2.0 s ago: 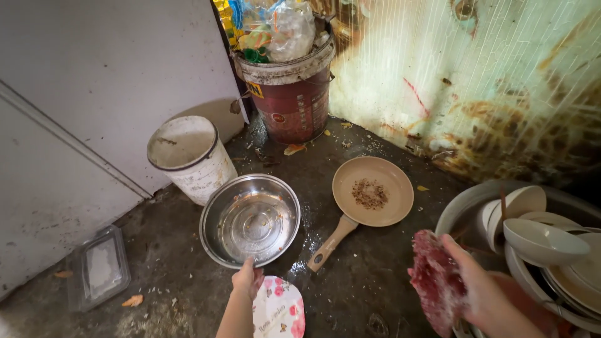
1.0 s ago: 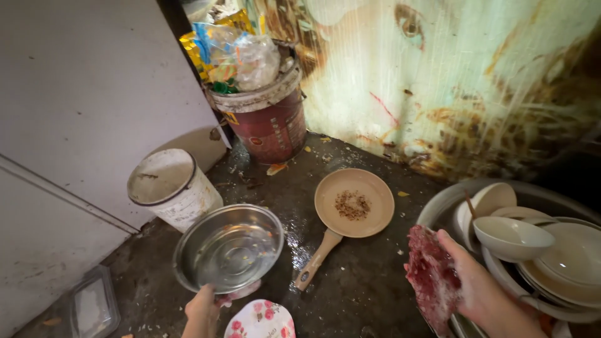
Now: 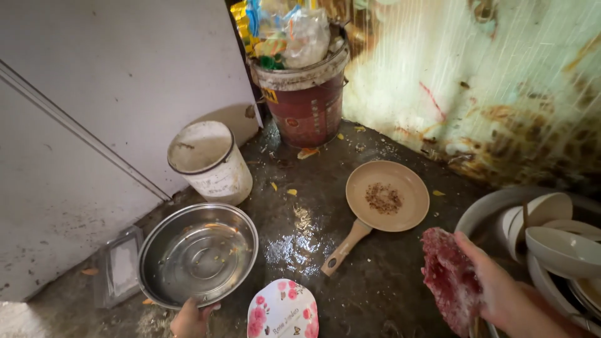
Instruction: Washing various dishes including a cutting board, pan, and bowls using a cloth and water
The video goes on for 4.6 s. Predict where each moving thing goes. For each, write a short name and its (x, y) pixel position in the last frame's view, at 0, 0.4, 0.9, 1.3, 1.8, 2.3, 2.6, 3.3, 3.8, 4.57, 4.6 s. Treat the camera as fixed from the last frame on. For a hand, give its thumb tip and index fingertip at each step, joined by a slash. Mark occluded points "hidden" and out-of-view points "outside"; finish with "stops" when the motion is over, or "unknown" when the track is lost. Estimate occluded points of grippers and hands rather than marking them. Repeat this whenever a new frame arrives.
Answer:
stainless steel basin: (198, 256) (200, 247) (146, 239) (170, 156) (176, 141) stops
red soapy mesh dishcloth: (451, 279) (471, 289) (439, 264) (420, 259) (441, 264) (521, 222) outside outside outside outside outside
white floral deep plate: hidden hidden hidden hidden hidden hidden hidden (494, 300) (483, 308) (497, 289) (496, 287)
left hand: (217, 301)/(201, 297) (227, 274)/(226, 272) (151, 283)/(162, 272) (162, 205)/(167, 208) (177, 171)/(185, 175) (402, 228)/(397, 222) outside (468, 265)/(469, 254) (470, 271)/(461, 265) (495, 266)/(473, 249) (492, 263)/(470, 242)
right hand: (455, 231)/(429, 246) (479, 240)/(448, 255) (446, 222)/(422, 239) (429, 217)/(401, 228) (454, 221)/(425, 232) (562, 174)/(504, 181) outside outside outside outside outside

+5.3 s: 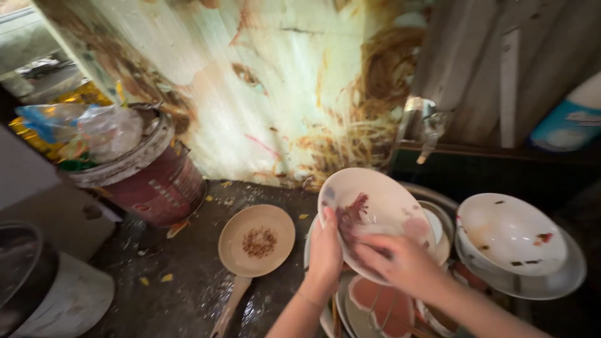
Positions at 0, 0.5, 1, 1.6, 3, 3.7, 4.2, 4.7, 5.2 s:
red soapy mesh dishcloth: (355, 223) (400, 247) (431, 201) (466, 192) (470, 165) (469, 220) (548, 192) (428, 173) (480, 183)
white floral deep plate: (376, 223) (412, 226) (472, 236) (472, 247) (475, 174) (442, 186) (452, 202) (440, 213) (431, 214)
left hand: (330, 207)/(344, 202) (361, 218)/(373, 209) (405, 207)/(409, 194) (420, 208)/(436, 208) (443, 139)/(437, 145) (395, 144)/(416, 153) (379, 158)/(402, 179) (418, 193)/(410, 205) (357, 181)/(379, 189)
right hand: (357, 251)/(350, 243) (397, 260)/(396, 255) (412, 220)/(397, 194) (439, 203)/(458, 159) (483, 169)/(483, 129) (437, 229)/(453, 244) (522, 190)/(528, 178) (426, 170)/(409, 160) (476, 197)/(468, 174)

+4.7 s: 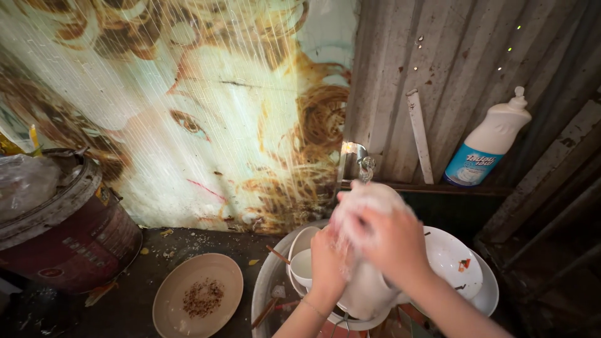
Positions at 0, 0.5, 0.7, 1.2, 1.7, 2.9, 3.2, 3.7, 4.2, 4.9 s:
red soapy mesh dishcloth: (355, 218) (403, 221) (374, 254) (394, 214) (375, 281) (191, 329) outside outside outside (319, 230)
white floral deep plate: (371, 253) (365, 256) (348, 248) (387, 276) (353, 240) outside outside outside outside outside
left hand: (353, 234)/(346, 247) (296, 227)/(318, 232) (292, 229)/(316, 234) (330, 229)/(344, 255) (361, 254)/(347, 270) outside outside outside outside (222, 299)/(224, 290)
right hand: (352, 215)/(338, 207) (401, 234)/(393, 213) (361, 285)/(348, 278) (399, 225)/(386, 209) (391, 202)/(339, 226) (201, 292)/(193, 304) outside outside outside (319, 201)/(303, 208)

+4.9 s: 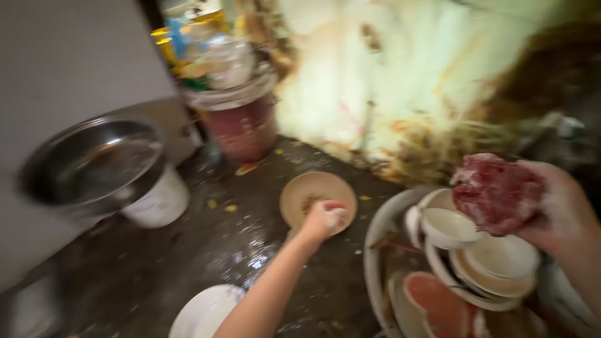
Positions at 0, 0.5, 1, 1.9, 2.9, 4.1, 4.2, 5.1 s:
red soapy mesh dishcloth: (496, 193) (572, 228) (557, 229) (534, 225) (481, 210) (521, 207) (527, 201) (484, 194)
white floral deep plate: hidden (407, 322) (408, 326) (399, 255) (517, 261) (497, 238) (513, 261) (531, 265)
left hand: (346, 214)/(346, 208) (413, 289)/(402, 275) (392, 287)/(384, 278) (410, 243)/(390, 230) (466, 215)/(458, 207) (442, 193)/(442, 214) (465, 211)/(464, 231) (466, 210)/(477, 225)
right hand: (515, 163)/(483, 165) outside/(558, 192) (583, 203)/(543, 195) (558, 198)/(526, 195) (471, 234)/(466, 202) (513, 225)/(519, 195) (512, 218)/(539, 182) (457, 224)/(470, 191)

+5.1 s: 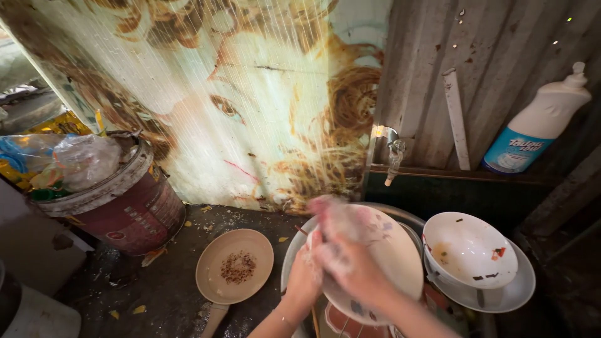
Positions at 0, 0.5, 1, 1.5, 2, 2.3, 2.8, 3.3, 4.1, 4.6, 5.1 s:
red soapy mesh dishcloth: (331, 214) (353, 244) (395, 216) (330, 227) (388, 212) (354, 232) (341, 206) (380, 240) (364, 221) (241, 301) (240, 336)
white floral deep plate: (371, 263) (335, 235) (352, 255) (349, 261) (355, 251) (325, 238) (349, 260) (322, 234) (312, 254) outside outside
left hand: (318, 234)/(336, 241) (290, 206)/(312, 218) (298, 216)/(314, 232) (329, 237)/(315, 244) (298, 210)/(318, 217) (279, 226)/(301, 220) (319, 212)/(340, 224) (272, 233)/(284, 226) (300, 266)/(308, 257) outside outside
right hand: (317, 248)/(323, 214) (332, 250)/(355, 259) (379, 212)/(381, 202) (326, 259)/(317, 240) (392, 212)/(394, 218) (350, 256)/(343, 228) (343, 216)/(324, 205) (355, 209)/(355, 214) (344, 192)/(343, 191) (230, 250)/(219, 282) (228, 290)/(216, 320)

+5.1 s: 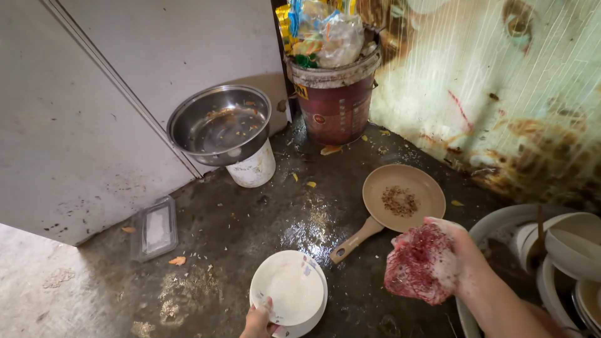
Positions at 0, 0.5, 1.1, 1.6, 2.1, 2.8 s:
red soapy mesh dishcloth: (421, 264) (433, 263) outside outside outside outside
white floral deep plate: (287, 287) (288, 296) (295, 263) hidden hidden hidden
white plate with orange stain: hidden hidden hidden outside outside (491, 271)
left hand: (269, 295)/(263, 299) (270, 305)/(249, 308) (490, 302)/(494, 296) (485, 310)/(477, 305) (475, 330)/(498, 335) (504, 250)/(495, 237)
right hand: (425, 219)/(403, 235) (452, 219)/(425, 235) outside outside outside outside

